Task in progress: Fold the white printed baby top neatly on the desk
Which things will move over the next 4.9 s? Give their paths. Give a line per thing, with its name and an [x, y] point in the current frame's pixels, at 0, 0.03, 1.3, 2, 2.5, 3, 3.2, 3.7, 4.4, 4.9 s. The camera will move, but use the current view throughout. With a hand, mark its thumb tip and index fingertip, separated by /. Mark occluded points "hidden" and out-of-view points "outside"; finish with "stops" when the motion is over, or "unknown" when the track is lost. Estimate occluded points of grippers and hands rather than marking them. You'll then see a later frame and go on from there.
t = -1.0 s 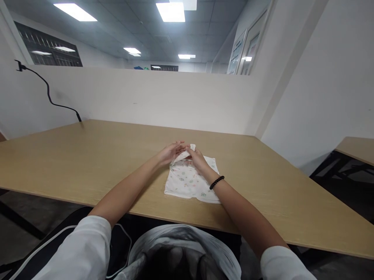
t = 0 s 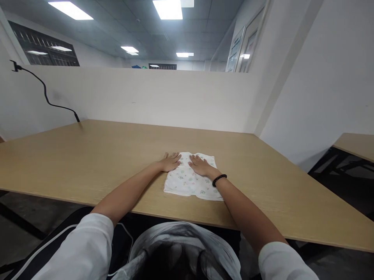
white printed baby top: [193, 175] [193, 175] [195, 175] [194, 161] [193, 169] [193, 174] stops
left hand: [181, 163]/[183, 157] [181, 163]/[183, 157] [180, 155]/[176, 149] [174, 144]/[174, 144] [170, 158]/[171, 154] [162, 174]/[170, 169] [172, 168]/[177, 165] [193, 171]/[194, 161] [180, 158]/[172, 162] [172, 172]/[168, 171]

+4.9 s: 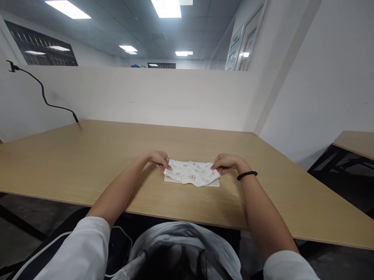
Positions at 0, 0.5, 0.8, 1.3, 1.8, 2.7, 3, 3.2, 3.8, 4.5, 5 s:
left hand: [172, 172]/[167, 171] [171, 174]/[166, 172] [171, 174]/[166, 173] [172, 175]/[165, 175] [171, 144]/[167, 152] [176, 169]/[171, 167] [174, 162]/[165, 161] [174, 163]/[167, 162] [173, 164]/[166, 161] [184, 160]/[178, 151] [179, 162]/[173, 155]
right hand: [212, 173]/[218, 171] [212, 178]/[213, 170] [214, 184]/[217, 177] [214, 188]/[226, 195] [186, 186]/[178, 169] [207, 171]/[214, 170] [207, 169]/[215, 170] [208, 168]/[213, 165] [208, 165]/[208, 163] [197, 159]/[198, 153] [199, 162]/[201, 158]

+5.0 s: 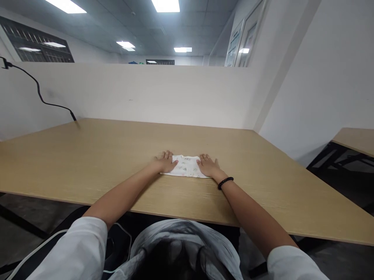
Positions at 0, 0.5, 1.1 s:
left hand: [178, 160]/[172, 153] [174, 151]/[176, 148] [172, 155]/[171, 158]
right hand: [198, 160]/[201, 156] [210, 156]/[209, 158] [209, 162]/[209, 162]

